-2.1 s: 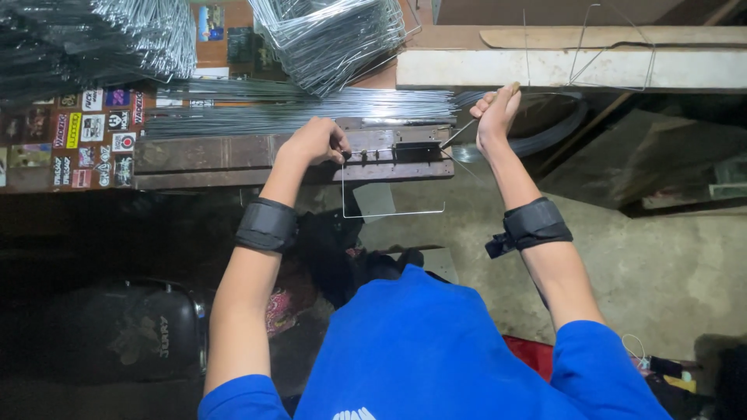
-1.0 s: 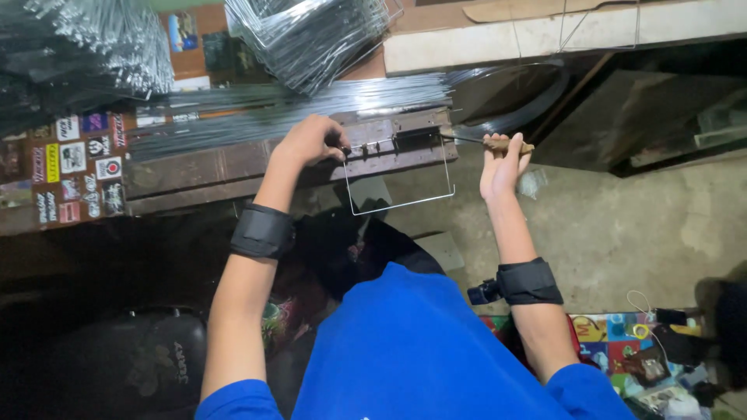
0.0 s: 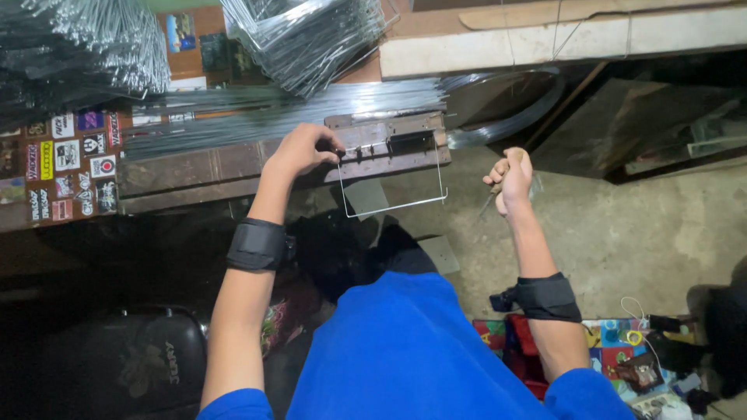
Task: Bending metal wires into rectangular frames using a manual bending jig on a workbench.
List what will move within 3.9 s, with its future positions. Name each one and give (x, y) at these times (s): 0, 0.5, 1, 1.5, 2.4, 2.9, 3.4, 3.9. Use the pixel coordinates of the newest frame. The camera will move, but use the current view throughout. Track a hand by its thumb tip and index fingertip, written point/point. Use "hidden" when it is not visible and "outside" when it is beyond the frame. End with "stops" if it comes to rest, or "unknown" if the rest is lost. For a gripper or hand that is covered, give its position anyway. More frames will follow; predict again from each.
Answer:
wooden-handled bending tool: (498, 187) (473, 198) (460, 116) (429, 117) (444, 77) (412, 69) (415, 68) (443, 96)
thin metal wire: (391, 175) (388, 177) (381, 140) (395, 174) (397, 188) stops
left hand: (337, 163)/(339, 147) (344, 158)/(336, 149) (349, 146)/(338, 132) (364, 147)/(358, 123) (343, 153)/(360, 141) (355, 152)/(356, 141) stops
right hand: (512, 150)/(509, 154) (440, 189)/(437, 179) (441, 120)/(434, 111) (431, 125)/(410, 115) (439, 32)/(436, 56) (408, 34)/(402, 42) (403, 36)/(398, 37) (457, 55)/(454, 62)

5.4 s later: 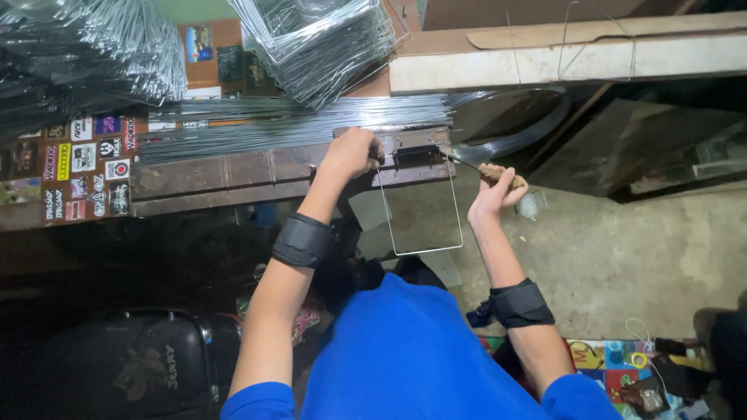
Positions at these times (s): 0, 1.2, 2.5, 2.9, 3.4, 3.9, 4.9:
wooden-handled bending tool: (483, 170) (473, 195) (482, 151) (436, 121) (408, 22) (387, 3) outside
thin metal wire: (419, 203) (425, 184) (394, 135) (376, 50) outside outside outside
left hand: (372, 165)/(378, 155) (375, 150)/(379, 144) (326, 117)/(330, 102) (312, 78)/(309, 62) (289, 31)/(277, 9) (280, 36)/(258, 9) (334, 39)/outside
right hand: (513, 171)/(513, 176) (447, 190)/(451, 177) (463, 133)/(468, 130) (416, 112)/(434, 70) (403, 27)/(394, 8) (382, 10)/outside outside

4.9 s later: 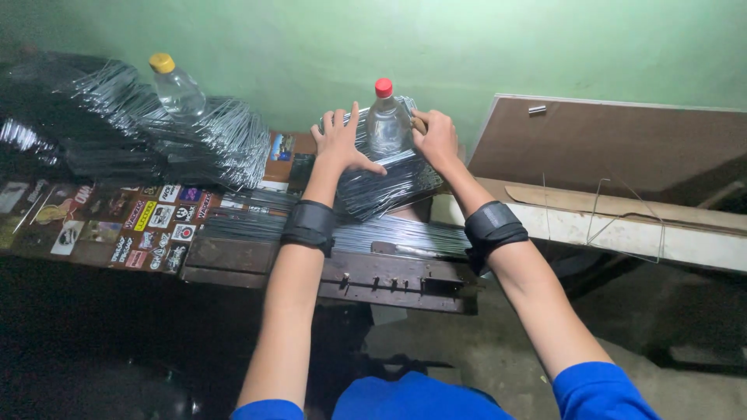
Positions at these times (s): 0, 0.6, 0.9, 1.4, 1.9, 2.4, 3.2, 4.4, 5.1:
wooden-handled bending tool: (419, 125) (424, 124) (460, 140) (463, 242) (460, 244) (446, 218) (548, 292) (536, 279) (531, 280)
thin metal wire: hidden hidden hidden hidden hidden (375, 233) (474, 281) (490, 278) (476, 278)
left hand: (382, 178)/(352, 103) (387, 177)/(352, 105) (374, 182)/(332, 111) (340, 232)/(344, 222) (338, 235)/(346, 227) (346, 236)/(344, 222) (363, 249)/(356, 260) (377, 265)/(373, 258) (380, 265)/(370, 269)
right hand: (414, 126)/(413, 110) (417, 123)/(415, 109) (446, 124)/(447, 108) (434, 233)/(432, 228) (431, 229)/(435, 228) (443, 222)/(444, 211) (522, 275)/(532, 285) (505, 276)/(523, 281) (505, 277)/(518, 276)

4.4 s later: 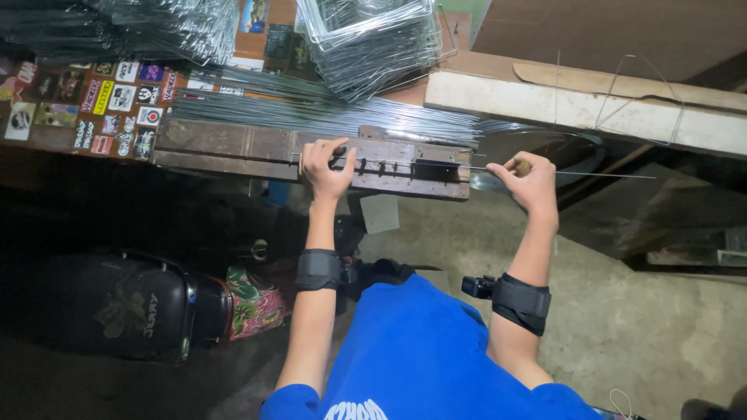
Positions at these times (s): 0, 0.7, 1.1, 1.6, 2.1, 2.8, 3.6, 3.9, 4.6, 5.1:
wooden-handled bending tool: (522, 169) (517, 172) (529, 138) (469, 114) (474, 119) (490, 130) (512, 172) (507, 181) (494, 201) (511, 194)
thin metal wire: (473, 167) (458, 168) (458, 168) (458, 172) (457, 175) (459, 171) (449, 187) (437, 178) stops
right hand: (490, 166)/(508, 172) (489, 167)/(503, 167) (525, 91)/(523, 126) (481, 60)/(468, 95) (487, 68)/(471, 97) (523, 87)/(508, 99) (546, 155)/(540, 159) (540, 174)/(542, 177) (525, 205)/(521, 206) (545, 192)/(540, 191)

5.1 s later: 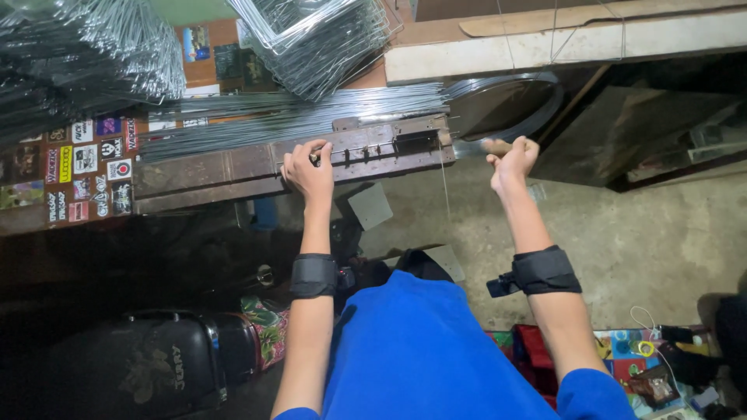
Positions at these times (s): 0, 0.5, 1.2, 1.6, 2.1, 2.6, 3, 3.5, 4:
wooden-handled bending tool: (495, 147) (478, 210) (480, 144) (503, 117) (506, 123) (499, 90) (459, 54) (455, 65) (452, 65)
thin metal wire: (420, 152) (426, 149) (417, 136) (424, 130) (420, 142) (413, 146) (417, 144) (418, 146) (418, 154)
left hand: (330, 146)/(325, 148) (331, 148)/(326, 144) (369, 150)/(359, 129) (401, 140)/(396, 120) (403, 147)/(397, 130) (380, 132)/(390, 123) (389, 135)/(394, 122) (398, 136)/(399, 125) (395, 139)/(397, 128)
right hand: (525, 136)/(520, 137) (454, 182)/(452, 173) (470, 130)/(464, 124) (465, 123)/(447, 113) (475, 122)/(461, 107) (476, 73)/(480, 49) (451, 29)/(453, 25) (450, 28)/(446, 34) (442, 34)/(440, 28)

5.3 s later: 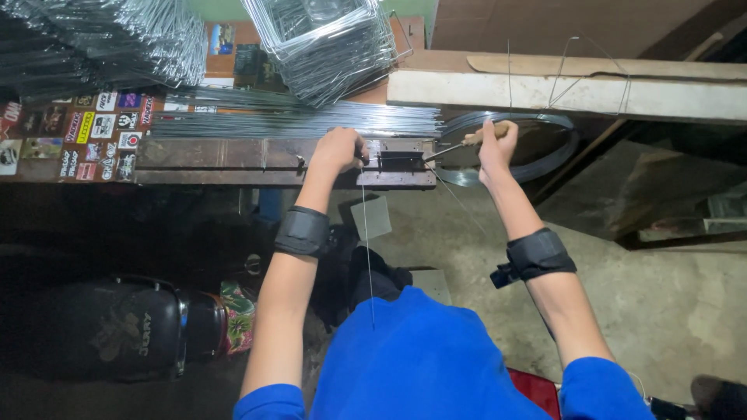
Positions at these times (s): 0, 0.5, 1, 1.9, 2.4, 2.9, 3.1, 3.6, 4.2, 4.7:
wooden-handled bending tool: (467, 141) (471, 168) (472, 178) (488, 217) (458, 242) (445, 195) (437, 171) (427, 156) (447, 158) (425, 108)
thin metal wire: (392, 195) (394, 203) (392, 203) (395, 202) (397, 195) (393, 168) (384, 171) (367, 179) (365, 184) (372, 188)
left hand: (358, 167)/(362, 155) (361, 168)/(363, 155) (361, 168)/(363, 156) (362, 167)/(365, 155) (363, 159)/(369, 152) (382, 148)/(383, 111) (365, 153)/(381, 130) (317, 156)/(314, 141) (316, 162)/(320, 152) (316, 166)/(319, 160)
right hand: (487, 120)/(493, 123) (494, 158)/(502, 165) (494, 170)/(501, 180) (493, 185)/(501, 184) (432, 209)/(426, 206) (424, 192)/(421, 185) (430, 169)/(417, 152) (420, 151)/(412, 140) (418, 128)/(418, 123) (435, 50)/(425, 70)

